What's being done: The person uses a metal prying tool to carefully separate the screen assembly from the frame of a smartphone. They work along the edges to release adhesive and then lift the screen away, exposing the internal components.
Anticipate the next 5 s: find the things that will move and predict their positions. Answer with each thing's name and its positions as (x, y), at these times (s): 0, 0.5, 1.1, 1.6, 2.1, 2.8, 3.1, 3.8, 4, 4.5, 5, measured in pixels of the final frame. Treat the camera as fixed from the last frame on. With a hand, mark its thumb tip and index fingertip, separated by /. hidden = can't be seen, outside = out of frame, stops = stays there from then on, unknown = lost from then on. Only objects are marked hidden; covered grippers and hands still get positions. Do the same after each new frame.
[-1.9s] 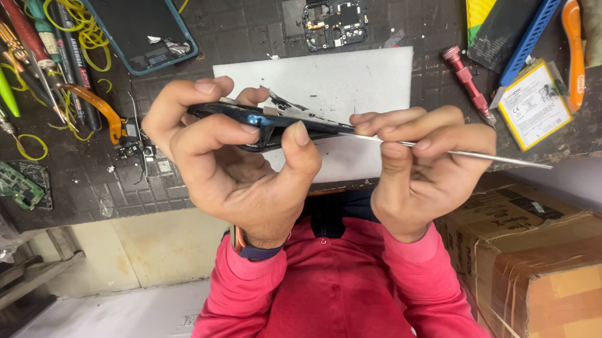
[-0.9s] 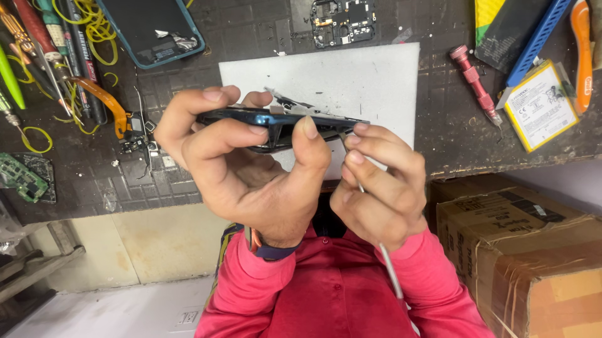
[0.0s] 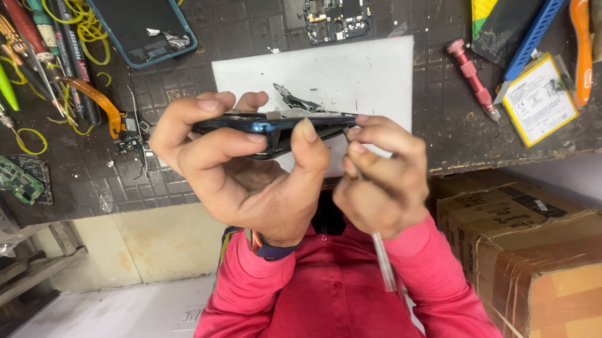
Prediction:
blue-framed smartphone: (275, 127) (252, 125) (250, 125) (258, 126) (260, 131) (272, 137) (261, 134) (260, 138) (280, 133) (279, 136) (274, 133)
metal tweezers (prying tool): (371, 211) (440, 126) (433, 147) (404, 191) (362, 210) (377, 210) (376, 213) (433, 225) (451, 207) (439, 202) (435, 203)
left hand: (310, 123)/(253, 143) (280, 127)/(222, 139) (264, 130)/(211, 143) (283, 130)/(221, 140) (281, 133)/(230, 151) (301, 142)/(237, 156) (269, 140)/(209, 157) (271, 136)/(226, 112) (275, 137)/(249, 101) (277, 143)/(254, 109) (278, 139)/(253, 109)
right hand: (354, 137)/(352, 161) (381, 126)/(417, 127) (374, 136)/(409, 138) (344, 129)/(358, 152) (342, 144)/(340, 173) (338, 144)/(352, 172) (332, 151)/(346, 173) (367, 182)/(410, 193) (389, 174)/(429, 182) (373, 167)/(411, 176) (363, 158)/(386, 173)

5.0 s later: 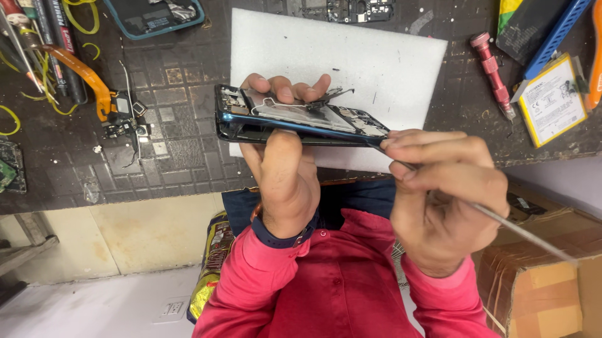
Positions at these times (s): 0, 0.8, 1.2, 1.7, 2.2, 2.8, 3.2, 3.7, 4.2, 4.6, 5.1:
blue-framed smartphone: (296, 120) (299, 122) (299, 124) (303, 124) (301, 121) (300, 123) (303, 124) (304, 128) (308, 122) (309, 124) (309, 128)
metal tweezers (prying tool): (475, 206) (397, 235) (453, 215) (490, 194) (493, 192) (458, 223) (467, 185) (460, 207) (483, 186) (410, 233) (417, 216)
left hand: (298, 127)/(271, 91) (303, 122)/(274, 101) (298, 125)/(269, 102) (302, 125)/(271, 99) (296, 124)/(270, 99) (302, 122)/(274, 102) (306, 125)/(274, 102) (299, 126)/(262, 105) (303, 127)/(270, 104) (305, 129)/(270, 103) (304, 132)/(267, 109)
right hand: (393, 153)/(422, 171) (371, 158)/(365, 167) (381, 143)/(387, 164) (404, 145)/(439, 158) (408, 143)/(442, 156) (389, 145)/(401, 162) (393, 142)/(407, 151) (389, 143)/(403, 168) (390, 135)/(416, 146) (371, 148)/(375, 162) (377, 140)/(380, 158)

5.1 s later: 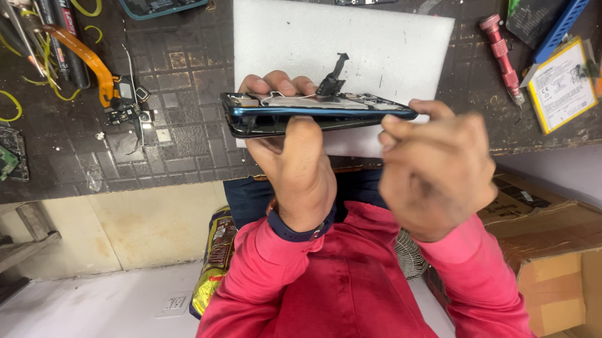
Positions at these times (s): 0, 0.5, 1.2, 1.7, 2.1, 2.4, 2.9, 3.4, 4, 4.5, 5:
blue-framed smartphone: (315, 113) (315, 113) (317, 107) (316, 110) (317, 110) (320, 107) (330, 178) (346, 170) (324, 125) (323, 120) (326, 118)
metal tweezers (prying tool): (428, 202) (511, 154) (472, 188) (425, 221) (471, 192) (435, 205) (465, 201) (421, 254) (573, 132) (520, 171) (594, 89)
left hand: (311, 117)/(272, 93) (308, 115)/(271, 90) (309, 115)/(270, 87) (304, 111)/(268, 88) (309, 113)/(271, 86) (309, 112)/(270, 82) (328, 183)/(297, 160) (334, 162)/(302, 137) (303, 119)/(266, 94) (310, 113)/(263, 79) (320, 116)/(268, 81)
right hand: (386, 125)/(389, 142) (433, 113)/(468, 125) (412, 114)/(414, 131) (388, 143)/(396, 162) (400, 142)/(433, 154) (394, 128)/(400, 143) (413, 183)/(426, 172) (408, 188)/(411, 191) (450, 127)/(467, 120) (439, 132)/(468, 136) (448, 122)/(452, 120)

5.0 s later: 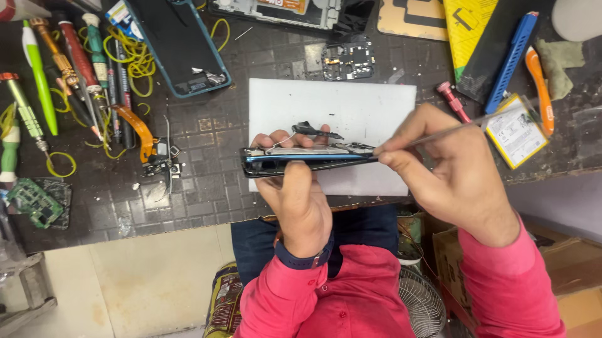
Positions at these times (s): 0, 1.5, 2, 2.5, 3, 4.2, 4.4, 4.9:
metal tweezers (prying tool): (456, 130) (395, 219) (458, 178) (460, 178) (420, 213) (440, 129) (436, 108) (424, 190)
right hand: (386, 155)/(387, 154) (366, 165)/(375, 175) (380, 157)/(397, 155) (400, 156)/(422, 155) (380, 166)/(393, 175) (379, 143)/(384, 142) (378, 141)/(382, 139) (378, 157)/(381, 159)

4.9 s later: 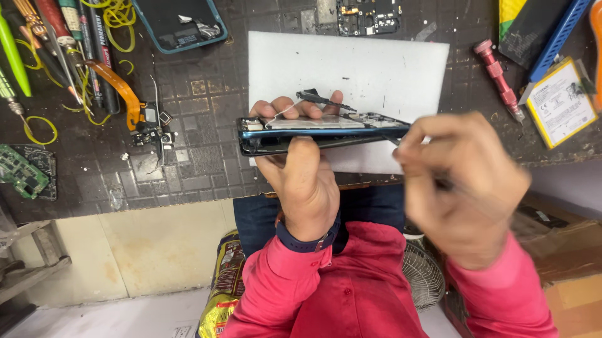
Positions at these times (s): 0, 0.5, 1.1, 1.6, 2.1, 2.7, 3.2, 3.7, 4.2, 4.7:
blue-framed smartphone: (320, 133) (316, 136) (327, 136) (320, 136) (322, 134) (320, 134) (323, 136) (322, 137) (326, 136) (327, 144)
metal tweezers (prying tool): (461, 188) (437, 200) (404, 223) (476, 183) (494, 177) (486, 171) (456, 194) (495, 166) (421, 209) (459, 204)
left hand: (314, 134)/(278, 116) (314, 133)/(278, 117) (319, 137)/(281, 118) (316, 138)/(277, 121) (312, 136)/(277, 119) (305, 133)/(273, 119) (311, 137)/(276, 120) (318, 138)/(279, 123) (320, 138)/(278, 121) (339, 143)/(282, 129)
right hand: (405, 142)/(409, 146) (390, 147)/(397, 150) (389, 146)/(381, 157) (403, 133)/(418, 139) (411, 128)/(426, 139) (423, 136)/(421, 137) (410, 136)/(418, 149) (416, 133)/(419, 137) (395, 143)/(396, 152) (399, 140)/(411, 151)

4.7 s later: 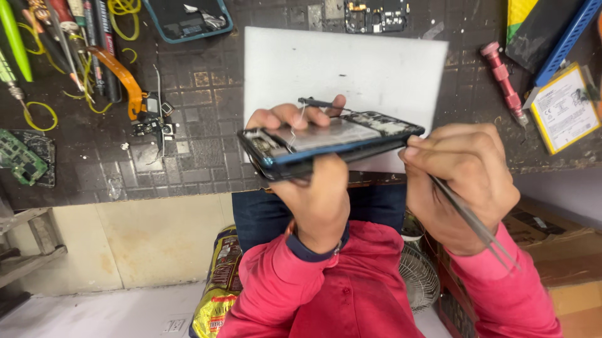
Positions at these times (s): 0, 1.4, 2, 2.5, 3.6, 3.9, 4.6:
blue-framed smartphone: (329, 143) (370, 169) (280, 97) (383, 124) (427, 132) (425, 133) (412, 108)
metal tweezers (prying tool): (463, 208) (510, 288) (540, 182) (554, 171) (484, 254) (511, 262) outside
left hand: (342, 142)/(284, 125) (412, 188)/(343, 144) (331, 121)/(257, 29) (403, 140)/(401, 66) (450, 140)/(459, 68) (447, 147)/(447, 66) (433, 131)/(405, 69)
right hand: (403, 140)/(416, 153) (474, 266)/(541, 276) (462, 160)/(507, 166) (508, 180)/(550, 165) (421, 171)/(457, 189) (430, 171)/(467, 180) (432, 123)/(537, 133)

